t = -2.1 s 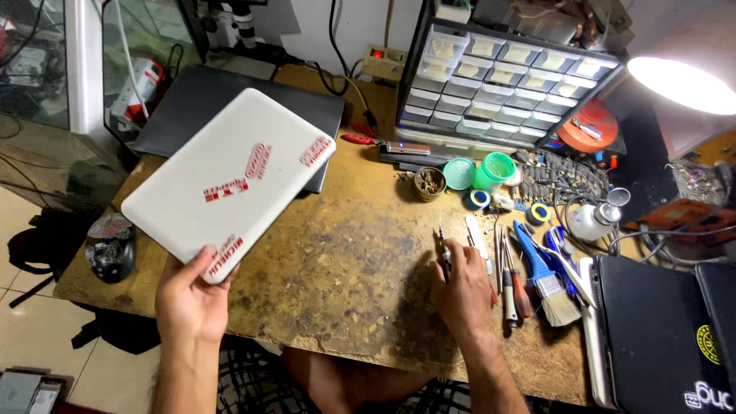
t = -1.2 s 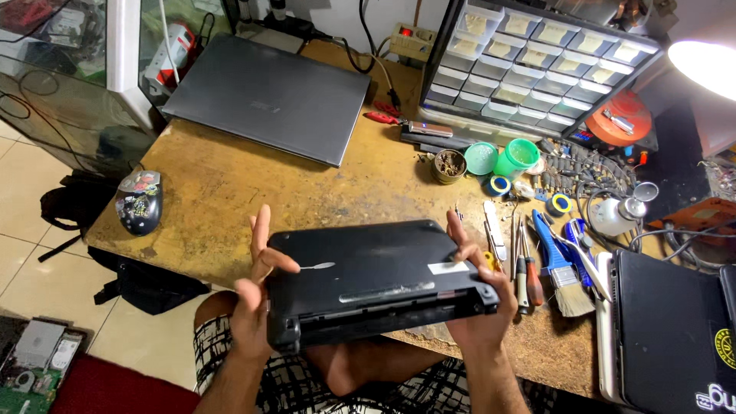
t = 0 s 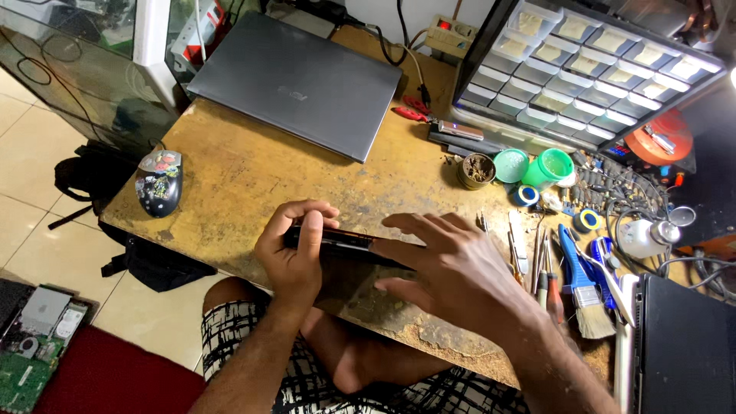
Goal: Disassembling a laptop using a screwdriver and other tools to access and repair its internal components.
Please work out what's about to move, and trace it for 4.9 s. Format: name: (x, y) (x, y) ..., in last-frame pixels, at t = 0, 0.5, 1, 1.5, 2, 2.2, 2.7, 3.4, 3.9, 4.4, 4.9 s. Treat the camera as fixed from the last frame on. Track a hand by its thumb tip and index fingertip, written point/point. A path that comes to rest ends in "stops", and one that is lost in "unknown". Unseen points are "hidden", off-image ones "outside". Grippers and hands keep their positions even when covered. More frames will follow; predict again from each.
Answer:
small white-lidded laptop: (374, 248) (339, 240) (340, 300) (339, 311) (360, 294) (385, 289) (416, 277) (412, 278) (408, 285) stops
laptop bottom cover with orange strip: (368, 236) (360, 232) (373, 214) (248, 219) (257, 207) stops
black and white screwdriver: hidden hidden hidden hidden hidden (491, 259) (524, 263) (518, 294) (495, 296) (472, 286) (473, 289)
left hand: (314, 213)/(327, 212) (325, 221)/(326, 201) (316, 300)/(311, 269) (325, 360)/(338, 338) (346, 360)/(353, 344) (361, 346)/(359, 332) (355, 323)/(355, 303) (386, 290)/(380, 263) (442, 299)/(452, 287) (439, 302)/(448, 280) (440, 303)/(447, 279)
right hand: (377, 286)/(373, 250) (378, 251)/(374, 235) (415, 198)/(398, 187) (291, 209)/(294, 188) (433, 223)/(434, 199) (484, 247)/(505, 259) (517, 267)/(513, 264) (503, 294)/(514, 283) (488, 294)/(490, 294) (460, 297)/(465, 284) (468, 294)/(471, 287)

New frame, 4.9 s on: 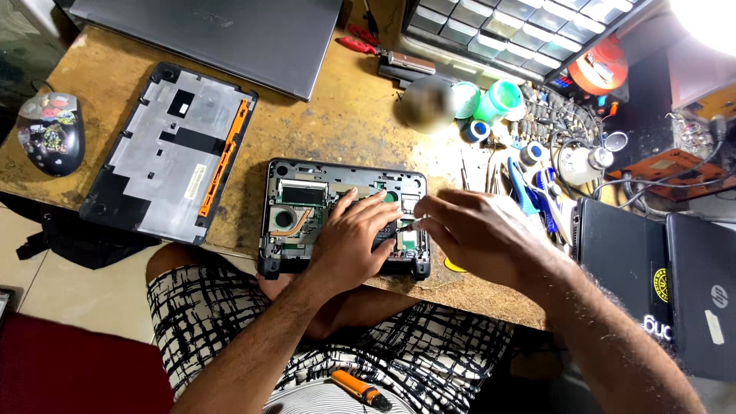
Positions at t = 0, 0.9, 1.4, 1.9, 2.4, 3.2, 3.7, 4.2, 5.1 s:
black and white screwdriver: (425, 221) (437, 220) (437, 222) (434, 226) (423, 226) (435, 211) (404, 206) (371, 207) (379, 202)
left hand: (395, 241)/(401, 216) (405, 228)/(399, 228) (399, 232)/(401, 229) (398, 234)/(401, 231) (401, 233)/(403, 227) (276, 169)/(287, 180) (220, 170)/(223, 167) (221, 168)/(229, 166) (338, 210)/(365, 191)
right hand: (420, 227)/(424, 220) (442, 229)/(436, 227) (443, 229)/(437, 225) (433, 236)/(431, 225) (422, 231)/(421, 219) (426, 211)/(425, 212) (391, 209)/(391, 204) (388, 206)/(367, 217) (382, 202)/(380, 199)

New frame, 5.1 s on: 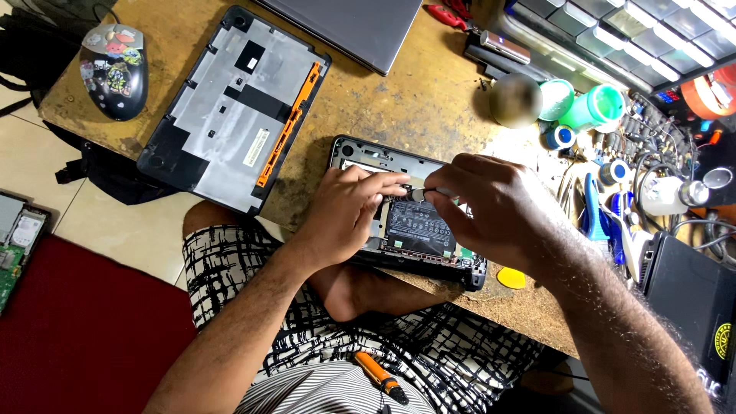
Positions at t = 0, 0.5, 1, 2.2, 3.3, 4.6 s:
black and white screwdriver: (430, 194) (424, 194) (416, 190) (412, 191) (416, 196) (440, 242)
left hand: (384, 195)/(411, 176) (377, 196)/(410, 178) (375, 198)/(401, 175) (377, 200)/(395, 178) (382, 204)/(388, 195) (216, 148)/(225, 163)
right hand: (433, 194)/(432, 191) (427, 194)/(425, 192) (410, 192)/(427, 185) (418, 204)/(414, 189) (418, 208)/(413, 185) (429, 242)/(430, 241)

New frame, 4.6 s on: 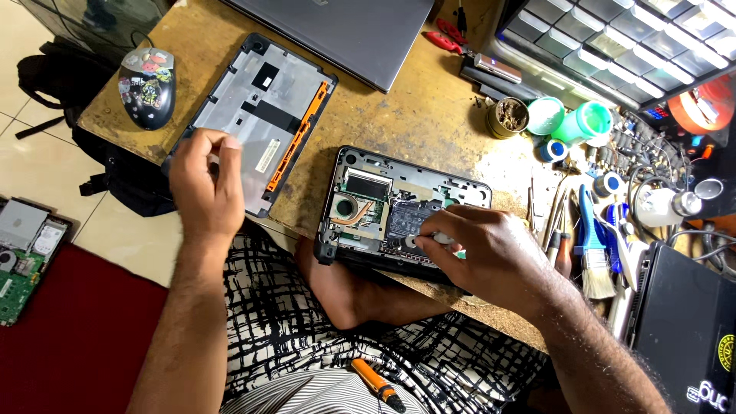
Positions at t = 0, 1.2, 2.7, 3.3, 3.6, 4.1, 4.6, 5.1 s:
black and white screwdriver: (435, 240) (413, 232) (409, 234) (443, 208) (493, 175) (425, 200) (418, 198) (492, 211)
left hand: (231, 138)/(238, 153) (332, 179)/(346, 160) (360, 222)/(389, 219) (381, 219)/(382, 219) (306, 162)/(315, 147) (264, 142)/(269, 131) (357, 184)/(369, 173) (415, 203)/(408, 201)
right hand: (424, 239)/(425, 239) (420, 264)/(397, 239) (411, 250)/(413, 249) (436, 221)/(441, 207) (468, 182)/(463, 185) (427, 200)/(408, 191) (435, 202)/(416, 195) (468, 194)/(461, 186)

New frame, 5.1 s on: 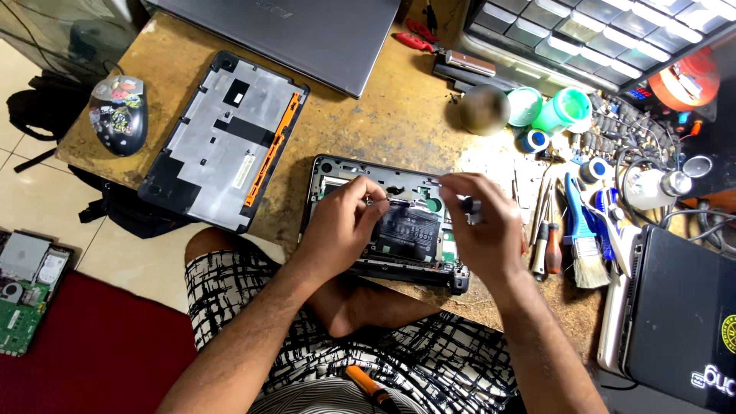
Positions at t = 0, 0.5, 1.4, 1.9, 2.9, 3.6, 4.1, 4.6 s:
black and white screwdriver: (469, 207) (541, 243) (447, 170) (367, 137) (332, 138) (348, 146) (345, 150) (346, 156)
black hard drive caddy: (406, 230) (348, 161) (237, 102) (232, 115) stops
left hand: (391, 205)/(386, 203) (315, 156)/(297, 132) (226, 114)/(198, 78) (261, 118)/(235, 89) (319, 168)/(317, 136) (334, 171)/(332, 142) (334, 171)/(329, 143) (337, 174)/(333, 149)
right hand: (444, 192)/(436, 184) (537, 209)/(511, 207) (427, 176)/(452, 160) (364, 145)/(366, 128) (334, 143)/(333, 132) (346, 143)/(355, 137) (348, 139)/(358, 135) (354, 144)/(343, 137)

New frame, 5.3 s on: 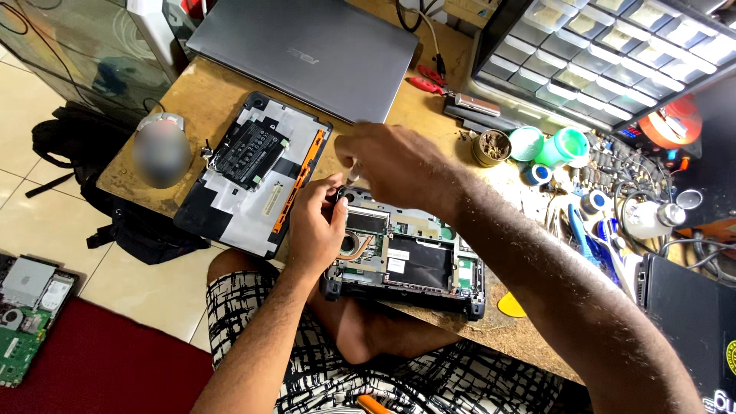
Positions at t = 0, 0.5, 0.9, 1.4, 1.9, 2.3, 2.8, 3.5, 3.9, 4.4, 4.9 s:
black and white screwdriver: (352, 176) (354, 173) (357, 171) (364, 160) (420, 185) (404, 190) (402, 185) (405, 187) (404, 187) (415, 183) (469, 199)
left hand: (344, 197)/(340, 173) (344, 197)/(343, 180) (348, 196)/(344, 185) (336, 184)/(334, 184) (278, 176)/(277, 171) (279, 185)/(277, 178) (339, 181)/(350, 170) (373, 200)/(387, 184) (376, 200)/(389, 190) (386, 201)/(388, 196) (385, 191)/(385, 202)
right hand: (354, 178)/(351, 166) (360, 178)/(350, 169) (354, 173)/(349, 163) (372, 163)/(371, 159) (417, 184)/(417, 185) (406, 189)/(413, 185) (411, 183)/(398, 178) (419, 187)/(398, 178) (415, 189)/(403, 179) (420, 185)/(406, 168) (476, 193)/(479, 192)

